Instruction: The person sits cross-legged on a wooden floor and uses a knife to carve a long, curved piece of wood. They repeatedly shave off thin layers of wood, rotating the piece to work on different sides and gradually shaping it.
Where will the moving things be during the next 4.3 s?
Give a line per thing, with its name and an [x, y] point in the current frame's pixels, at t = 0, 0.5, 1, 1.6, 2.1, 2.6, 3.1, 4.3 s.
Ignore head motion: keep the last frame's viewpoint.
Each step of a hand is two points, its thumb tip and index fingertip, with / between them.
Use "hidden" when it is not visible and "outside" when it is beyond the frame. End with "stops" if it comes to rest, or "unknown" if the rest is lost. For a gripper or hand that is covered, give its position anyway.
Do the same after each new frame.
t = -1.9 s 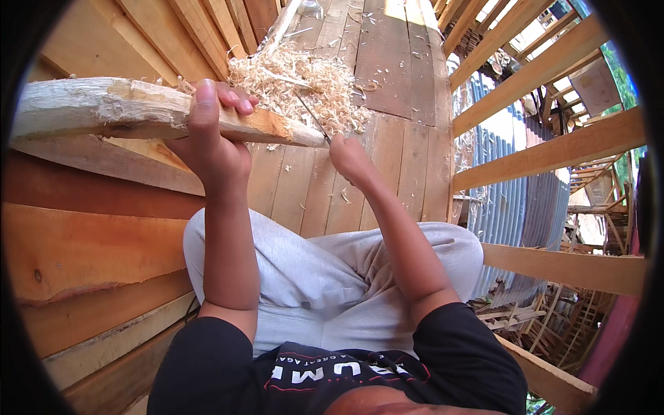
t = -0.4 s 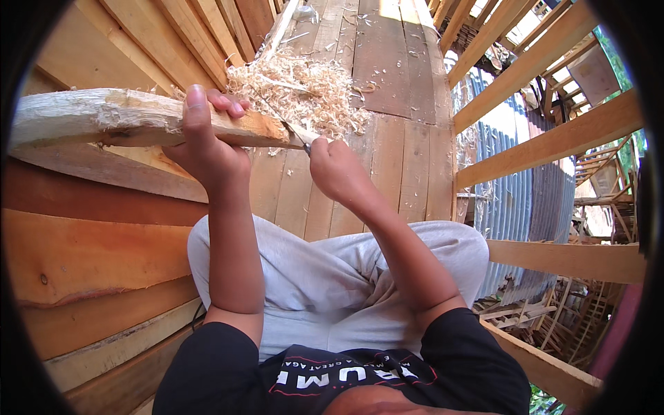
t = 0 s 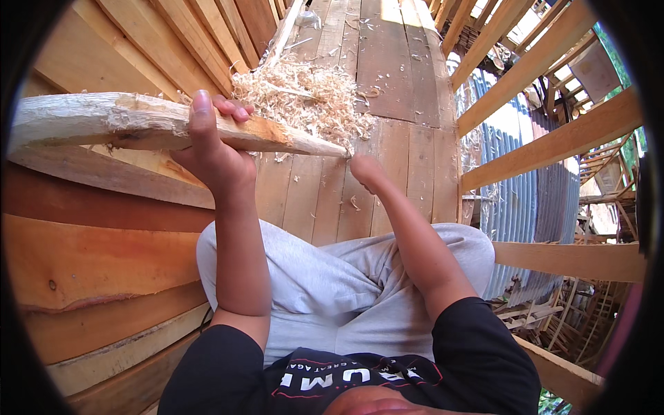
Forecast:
long curved piece of wood: [171, 123] [165, 129] [158, 132] [158, 134] [169, 130] [176, 121] [162, 122] [158, 120]
carving knife: [350, 155] [329, 146] [299, 149] [299, 147] [321, 148] [343, 153] [354, 161] [353, 162]
left hand: [201, 96]/[209, 105] [203, 98]/[204, 102] [189, 101]/[196, 107] [193, 105]/[201, 114] [199, 100]/[209, 109] [204, 96]/[215, 107] [187, 96]/[201, 105] [189, 93]/[194, 93]
right hand: [358, 158]/[355, 177] [342, 149]/[342, 163] [325, 148]/[327, 166] [327, 146]/[328, 163] [341, 150]/[342, 166] [349, 158]/[351, 163] [362, 164]/[362, 166] [355, 161]/[359, 176]

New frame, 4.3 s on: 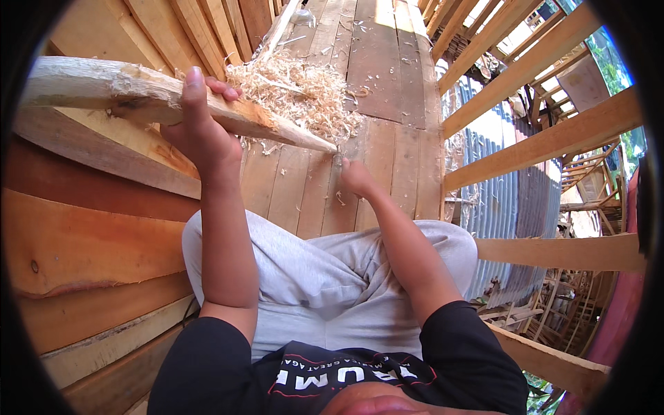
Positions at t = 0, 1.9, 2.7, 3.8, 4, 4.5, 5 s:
long curved piece of wood: [161, 98] [182, 97] [186, 116] [191, 128] [193, 119] [196, 123] [196, 129]
carving knife: [340, 159] [337, 150] [312, 136] [339, 153] [337, 150] [337, 154] [336, 159]
left hand: [196, 73]/[199, 75] [245, 91]/[233, 74] [230, 116]/[225, 104] [244, 130]/[236, 126] [256, 119]/[246, 122] [274, 124]/[255, 126] [280, 131]/[256, 126]
right hand: [342, 158]/[346, 173] [342, 151]/[343, 166] [324, 148]/[328, 162] [344, 160]/[354, 179] [340, 150]/[348, 164] [342, 157]/[348, 164] [342, 158]/[347, 169]

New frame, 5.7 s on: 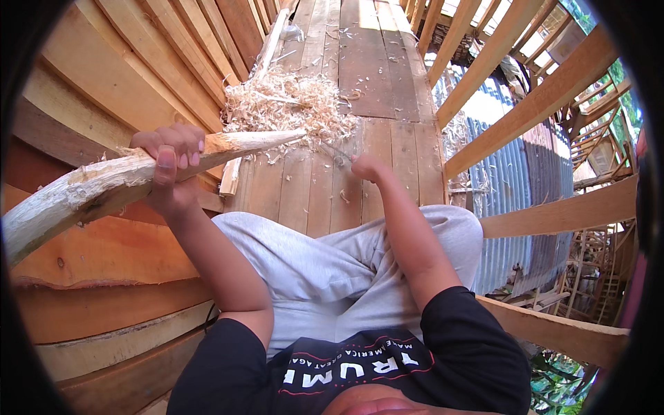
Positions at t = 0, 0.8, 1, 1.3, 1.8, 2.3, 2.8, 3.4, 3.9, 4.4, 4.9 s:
long curved piece of wood: [130, 176] [123, 175] [119, 175] [118, 178] [114, 178] [113, 177] [114, 176] [119, 167] [116, 165] [142, 133] [185, 105]
carving knife: [345, 157] [363, 162] [342, 188] [334, 181] [324, 149] [360, 167] [388, 147] [351, 161] [339, 156] [321, 155] [316, 144]
left hand: [167, 156]/[160, 156] [150, 150]/[149, 156] [146, 151]/[144, 156] [142, 154]/[139, 157] [133, 156]/[136, 166] [131, 158]/[134, 166] [134, 161]/[136, 163] [153, 151]/[150, 149] [156, 146]/[150, 141] [199, 121]/[191, 119] [241, 115]/[225, 83]
right hand: [350, 163]/[356, 166] [380, 163]/[375, 157] [359, 181]/[352, 177] [348, 175]/[342, 171] [342, 158]/[338, 152] [376, 164]/[369, 159] [399, 155]/[396, 148] [366, 162]/[362, 156] [355, 161]/[353, 154] [329, 163]/[331, 157] [322, 158]/[326, 153]

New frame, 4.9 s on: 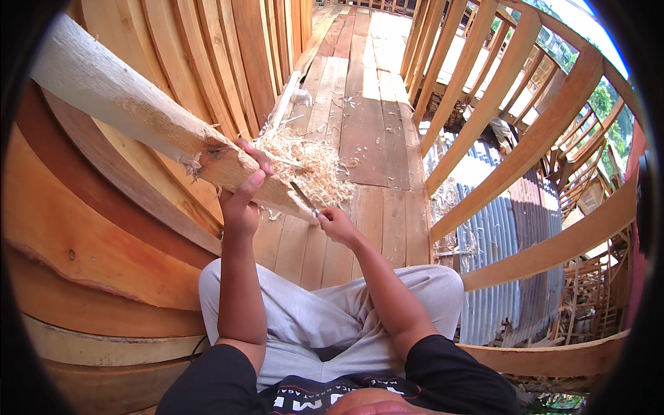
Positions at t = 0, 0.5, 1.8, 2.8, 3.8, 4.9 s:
long curved piece of wood: [216, 159] [228, 146] [235, 178] [299, 189] [318, 203] [320, 205]
carving knife: [312, 207] [310, 200] [311, 208] [378, 172] [325, 187] [323, 193]
left hand: [260, 176]/[250, 147] [276, 171]/[250, 146] [200, 188]/[239, 152] [271, 217]/[292, 170] [266, 244]/[255, 238] [280, 247]/[266, 243]
right hand: [317, 220]/[321, 216] [312, 212]/[314, 208] [325, 211]/[319, 228] [362, 175]/[356, 202] [348, 188]/[339, 211] [359, 191]/[354, 212]

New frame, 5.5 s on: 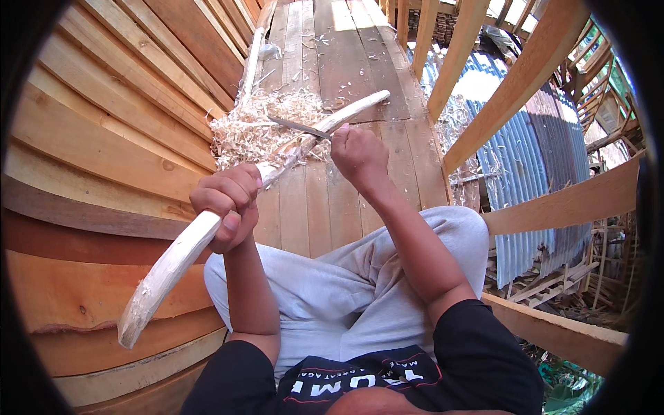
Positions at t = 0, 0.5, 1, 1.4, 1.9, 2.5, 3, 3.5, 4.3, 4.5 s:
long curved piece of wood: [278, 163] [281, 161] [280, 163] [276, 167] [263, 166] [271, 157] [268, 162] [265, 167] [261, 170] [260, 172]
carving knife: [315, 132] [315, 128] [323, 122] [309, 137] [297, 145] [312, 127] [331, 114] [302, 139] [293, 151] [292, 151]
left hand: [237, 217]/[230, 214] [238, 222]/[231, 217] [244, 224]/[236, 220] [246, 230]/[236, 226] [217, 220]/[215, 217] [229, 218]/[224, 215] [231, 221]/[226, 218] [230, 226]/[224, 223] [227, 234]/[219, 229] [227, 233]/[218, 229]
right hand: [339, 129]/[342, 151] [340, 126]/[342, 151] [349, 120]/[350, 144] [341, 129]/[346, 152] [326, 135]/[331, 157] [337, 120]/[339, 144] [349, 119]/[349, 142] [328, 133]/[336, 157] [321, 137]/[331, 161] [318, 143]/[329, 166]

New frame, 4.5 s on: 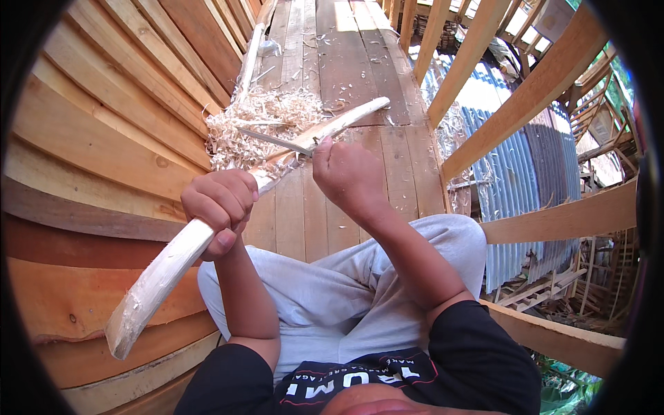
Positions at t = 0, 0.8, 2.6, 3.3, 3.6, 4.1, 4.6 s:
carving knife: [298, 148] [323, 127] [334, 120] [345, 118] [347, 118] [342, 120] [319, 125]
left hand: [234, 237]/[222, 231] [244, 235]/[232, 229] [234, 233]/[224, 225] [231, 232]/[220, 226] [225, 229]/[217, 223] [217, 224]/[212, 218] [226, 225]/[220, 220]
right hand: [326, 142]/[335, 167] [352, 126]/[353, 149] [354, 128]/[351, 153] [361, 123]/[354, 146] [359, 123]/[353, 145] [349, 125]/[342, 147] [352, 123]/[347, 144]

